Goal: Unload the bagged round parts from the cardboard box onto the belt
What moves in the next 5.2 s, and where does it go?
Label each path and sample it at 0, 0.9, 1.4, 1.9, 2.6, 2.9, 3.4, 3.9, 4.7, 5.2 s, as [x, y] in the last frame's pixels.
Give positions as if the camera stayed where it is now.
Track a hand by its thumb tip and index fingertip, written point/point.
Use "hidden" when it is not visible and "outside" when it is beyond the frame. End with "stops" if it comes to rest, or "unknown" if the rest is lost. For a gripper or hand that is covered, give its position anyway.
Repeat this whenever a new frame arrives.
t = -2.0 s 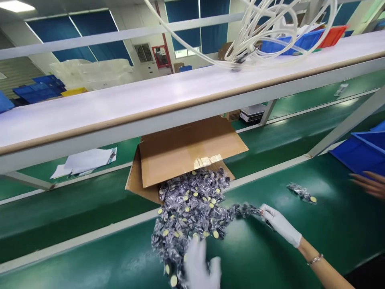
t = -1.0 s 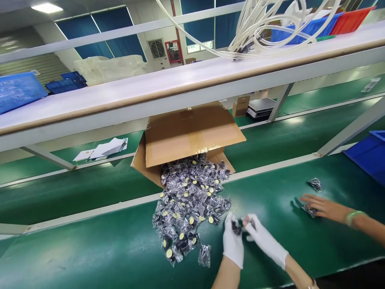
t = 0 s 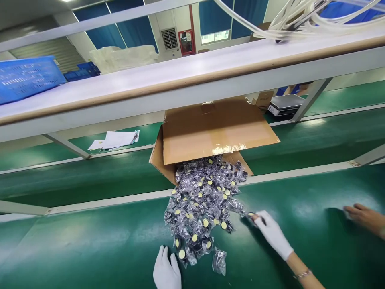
pair of bagged round parts: [242, 212] [288, 212] [334, 215] hidden hidden hidden hidden hidden hidden hidden
pair of bagged round parts: hidden hidden [226, 220] [316, 219] hidden hidden hidden hidden hidden hidden
pair of bagged round parts: hidden hidden hidden hidden [218, 218] [286, 218] [315, 201] hidden hidden hidden
pair of bagged round parts: hidden hidden hidden hidden hidden hidden hidden [225, 191] [331, 221] hidden
right hand: [259, 214]/[258, 217] [295, 205]/[289, 208] [227, 222]/[226, 215] [300, 219]/[303, 219] [220, 215]/[222, 219] [284, 217]/[286, 219] [216, 201]/[218, 200] [224, 190]/[224, 192] [270, 201]/[274, 192] [232, 176]/[229, 184]

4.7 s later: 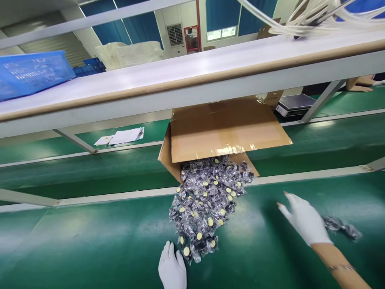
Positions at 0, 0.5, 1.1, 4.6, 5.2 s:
pair of bagged round parts: hidden [242, 180] [339, 219] hidden hidden
right hand: [277, 204]/[281, 195] [239, 177]/[235, 185] [252, 186]/[253, 177] [238, 170]/[240, 163] [248, 166]/[244, 173]

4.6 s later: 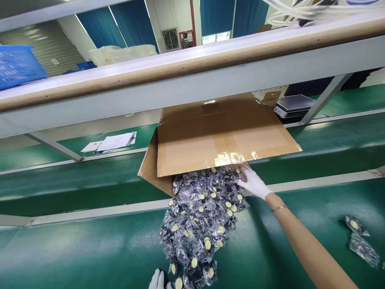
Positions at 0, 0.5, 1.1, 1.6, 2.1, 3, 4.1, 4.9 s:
pair of bagged round parts: [241, 176] [247, 181] [353, 219] hidden hidden hidden hidden hidden
pair of bagged round parts: hidden hidden hidden [244, 206] [336, 214] hidden hidden hidden
bagged round part: hidden hidden hidden hidden hidden hidden [303, 223] [329, 216]
right hand: [238, 179]/[240, 170] [250, 174]/[245, 182] [264, 194]/[263, 186] [247, 206]/[248, 202] [327, 208]/[337, 216] [318, 204]/[326, 212] [305, 224]/[313, 221] [253, 222]/[250, 217]

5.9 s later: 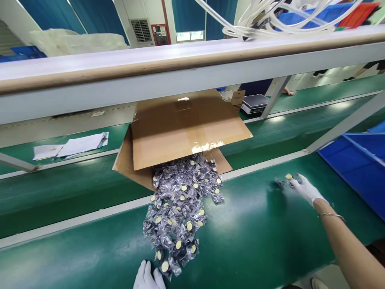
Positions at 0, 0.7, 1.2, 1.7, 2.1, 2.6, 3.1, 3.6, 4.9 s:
pair of bagged round parts: hidden hidden [215, 188] [224, 201] [239, 215] [279, 173] hidden hidden hidden
pair of bagged round parts: hidden hidden hidden hidden [216, 196] [218, 199] [236, 194] [289, 183] hidden
left hand: [154, 266]/[148, 259] [154, 268]/[149, 261] [153, 269]/[148, 262] [148, 275]/[146, 268] [234, 217]/[236, 208] [210, 207]/[216, 209] [205, 212]/[214, 210] stops
right hand: [291, 177]/[295, 174] [221, 197]/[222, 196] [215, 190]/[219, 189] [224, 203]/[228, 203] [236, 222]/[238, 221] [227, 196]/[228, 185] [241, 195]/[238, 193] [212, 181]/[212, 173] [223, 178]/[221, 183]

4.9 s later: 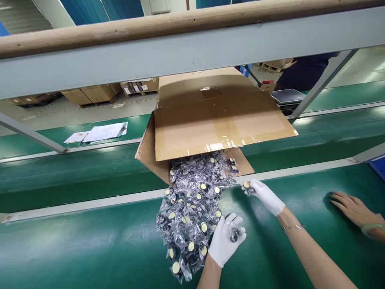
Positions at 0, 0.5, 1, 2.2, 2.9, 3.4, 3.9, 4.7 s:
clear bag of black parts: hidden hidden hidden [246, 189] [270, 224] [271, 249] [283, 269] outside
bagged round part: [247, 187] [294, 196] [326, 174] hidden hidden hidden hidden hidden
left hand: [222, 214]/[235, 214] [264, 248]/[254, 223] [228, 255]/[235, 244] [243, 187]/[247, 185] [267, 214]/[264, 221] [269, 243]/[272, 244] [278, 255]/[273, 238] outside
right hand: [248, 181]/[243, 186] [285, 196]/[289, 196] [231, 181]/[230, 175] [316, 188]/[321, 182] [286, 223]/[280, 226] [293, 243]/[282, 229] [296, 265]/[288, 262] outside

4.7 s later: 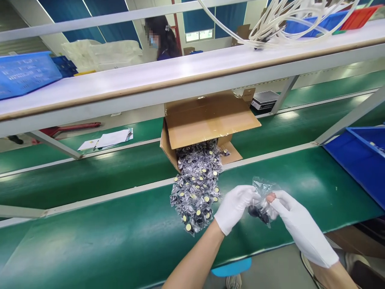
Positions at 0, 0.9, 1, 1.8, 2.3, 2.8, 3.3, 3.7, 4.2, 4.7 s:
clear bag of black parts: [262, 203] [265, 207] [268, 206] [274, 200] [288, 216] [275, 198] [253, 217] [205, 219] [202, 219] [212, 221]
bagged round part: hidden hidden hidden hidden hidden hidden hidden [226, 187] [238, 184] [251, 203]
left hand: [257, 189]/[258, 192] [252, 195]/[268, 210] [265, 205]/[271, 212] [276, 221]/[274, 202] [277, 224]/[279, 214] [272, 210]/[272, 204] [250, 225]/[248, 215] [205, 224]/[205, 219] [200, 221]/[201, 217] [211, 223]/[210, 218]
right hand: [266, 194]/[268, 204] [270, 197]/[273, 204] [271, 196]/[274, 204] [282, 217]/[280, 203] [279, 219]/[282, 215] unknown

